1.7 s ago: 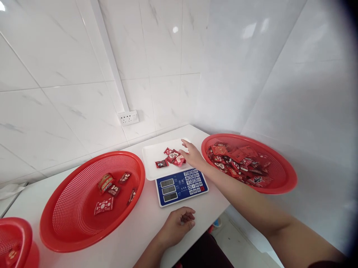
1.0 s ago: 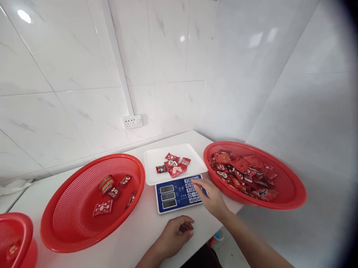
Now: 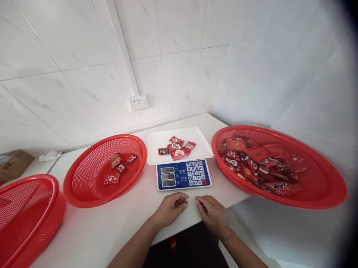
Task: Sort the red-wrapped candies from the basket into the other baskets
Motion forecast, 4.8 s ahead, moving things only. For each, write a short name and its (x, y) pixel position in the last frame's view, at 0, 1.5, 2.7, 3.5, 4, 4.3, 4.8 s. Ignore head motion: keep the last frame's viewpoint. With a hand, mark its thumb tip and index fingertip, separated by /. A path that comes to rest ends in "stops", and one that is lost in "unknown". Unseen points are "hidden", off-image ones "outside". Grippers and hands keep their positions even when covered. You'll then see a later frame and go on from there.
shiny red candy with gold lettering: hidden hidden (253, 171) (185, 202) (188, 203) (182, 196) (183, 199)
left hand: (188, 205)/(190, 198) (188, 206)/(191, 201) (187, 208)/(191, 202) (189, 206)/(188, 206) (186, 198)/(189, 202) (179, 190)/(182, 191) (181, 192)/(185, 194)
right hand: (198, 201)/(194, 200) (246, 146)/(241, 138) (256, 160)/(255, 155) (184, 202)/(184, 204) (194, 204)/(188, 192) (244, 166)/(237, 161) (238, 161)/(235, 159)

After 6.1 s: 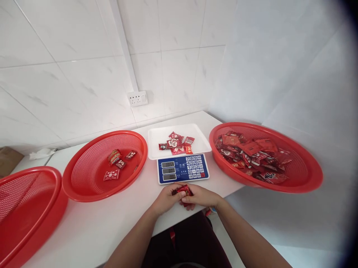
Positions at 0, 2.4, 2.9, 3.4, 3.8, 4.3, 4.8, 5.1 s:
red plastic basket: (105, 165) hidden (19, 240) stops
red plastic basket with a white sticker: (28, 212) hidden (113, 158) (112, 162) stops
shiny red candy with gold lettering: (183, 192) (194, 188) stops
red candy with a white emblem: (173, 143) (173, 143) (173, 143) (173, 143) (173, 143) (149, 132) (127, 154) (127, 154)
small dark red candy: (163, 146) (163, 146) (163, 146) (163, 146) (163, 146) (163, 146) (167, 146) (148, 136)
right hand: (180, 200)/(176, 193) (193, 185)/(182, 181) (194, 184)/(183, 180) stops

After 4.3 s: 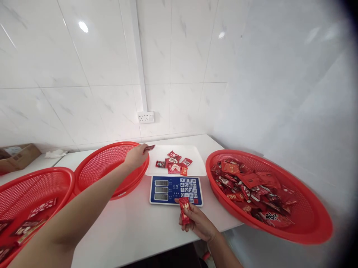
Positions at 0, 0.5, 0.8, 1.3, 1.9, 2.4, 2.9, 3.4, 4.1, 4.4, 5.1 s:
red plastic basket with a white sticker: (111, 169) (111, 169) (111, 169) (111, 169) (111, 169) (111, 169) (111, 169) (111, 169) (111, 169) (111, 169) (106, 163)
red candy with a white emblem: (149, 148) (126, 165) (126, 165) (126, 165) (126, 165) (126, 165) (126, 165) (126, 165) (126, 165) hidden hidden
small dark red candy: (161, 164) (165, 163) (148, 151) (142, 163) (133, 178) (133, 178) hidden hidden hidden hidden hidden
red packet with a pale picture: (174, 169) (174, 169) (174, 169) (175, 169) (135, 152) (119, 182) (119, 182) (119, 182) (119, 182) (119, 182) hidden
red packet with white dots: (174, 156) (174, 156) (174, 156) (174, 156) (174, 156) (174, 156) (177, 157) (179, 161) (175, 162) (132, 161) (117, 159)
red candy with a white label: (186, 162) (186, 162) (186, 162) (186, 162) (186, 162) (186, 162) (186, 162) (186, 162) (177, 162) (135, 160) hidden
left hand: (147, 151)/(149, 149) (163, 169)/(167, 164) (146, 156)/(150, 154) (176, 171)/(174, 158) (139, 154)/(135, 153) (177, 166)/(177, 161) (177, 160)/(179, 154) (179, 161)/(179, 156) (170, 163)/(175, 159) (133, 163)/(136, 149) (126, 173)/(130, 165)

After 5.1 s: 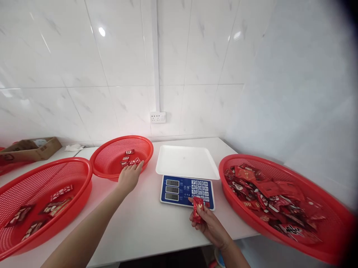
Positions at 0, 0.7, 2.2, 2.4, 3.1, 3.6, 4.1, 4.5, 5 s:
red plastic basket with a white sticker: (121, 158) (124, 151) stops
shiny red candy with gold lettering: (197, 209) (195, 207) (183, 157) stops
red and yellow packet: hidden hidden (261, 176) (234, 153) (197, 151) stops
left hand: (138, 170)/(142, 162) (175, 210)/(180, 203) (180, 219)/(182, 217) (180, 218)/(182, 217) (178, 218)/(182, 218) (179, 216)/(181, 215) stops
right hand: (197, 205)/(189, 199) (194, 208)/(191, 204) (258, 178)/(260, 175) (241, 156)/(240, 152) (240, 199)/(234, 190) (246, 209)/(247, 193) (250, 206)/(251, 188) (249, 197)/(250, 192) (253, 185)/(248, 185)

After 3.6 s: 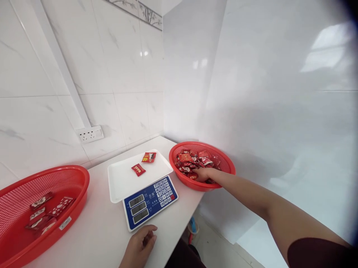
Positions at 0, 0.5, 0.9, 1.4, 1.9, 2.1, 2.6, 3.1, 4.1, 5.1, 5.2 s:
red and white candy: hidden hidden hidden hidden hidden hidden (191, 166) (165, 158) (150, 174) stops
right hand: (195, 184)/(191, 172) (196, 180)/(192, 167) (193, 175)/(192, 170) (192, 165)/(190, 166) (189, 172)/(188, 171) (191, 172)/(190, 170) (188, 170)/(187, 168) (171, 157)/(167, 156) (193, 179)/(188, 174) (197, 178)/(193, 171) (198, 184)/(191, 174)

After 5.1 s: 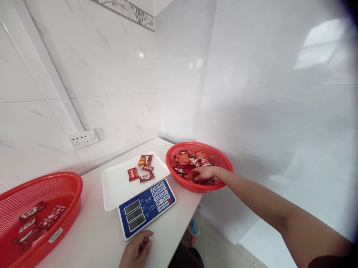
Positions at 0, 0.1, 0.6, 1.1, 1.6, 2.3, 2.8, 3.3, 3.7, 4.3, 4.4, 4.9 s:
long red packet: hidden hidden (191, 175) (188, 163) (157, 163) (150, 171) (150, 171) (150, 171) (153, 170) (124, 189) (122, 190) (122, 190)
right hand: (195, 179)/(190, 172) (196, 186)/(189, 176) (193, 183)/(189, 179) (187, 160)/(187, 162) (158, 161)/(161, 165) (160, 184)/(156, 182) (165, 228)/(162, 231) (168, 233)/(163, 235) (170, 232)/(167, 239) (171, 234)/(168, 239) stops

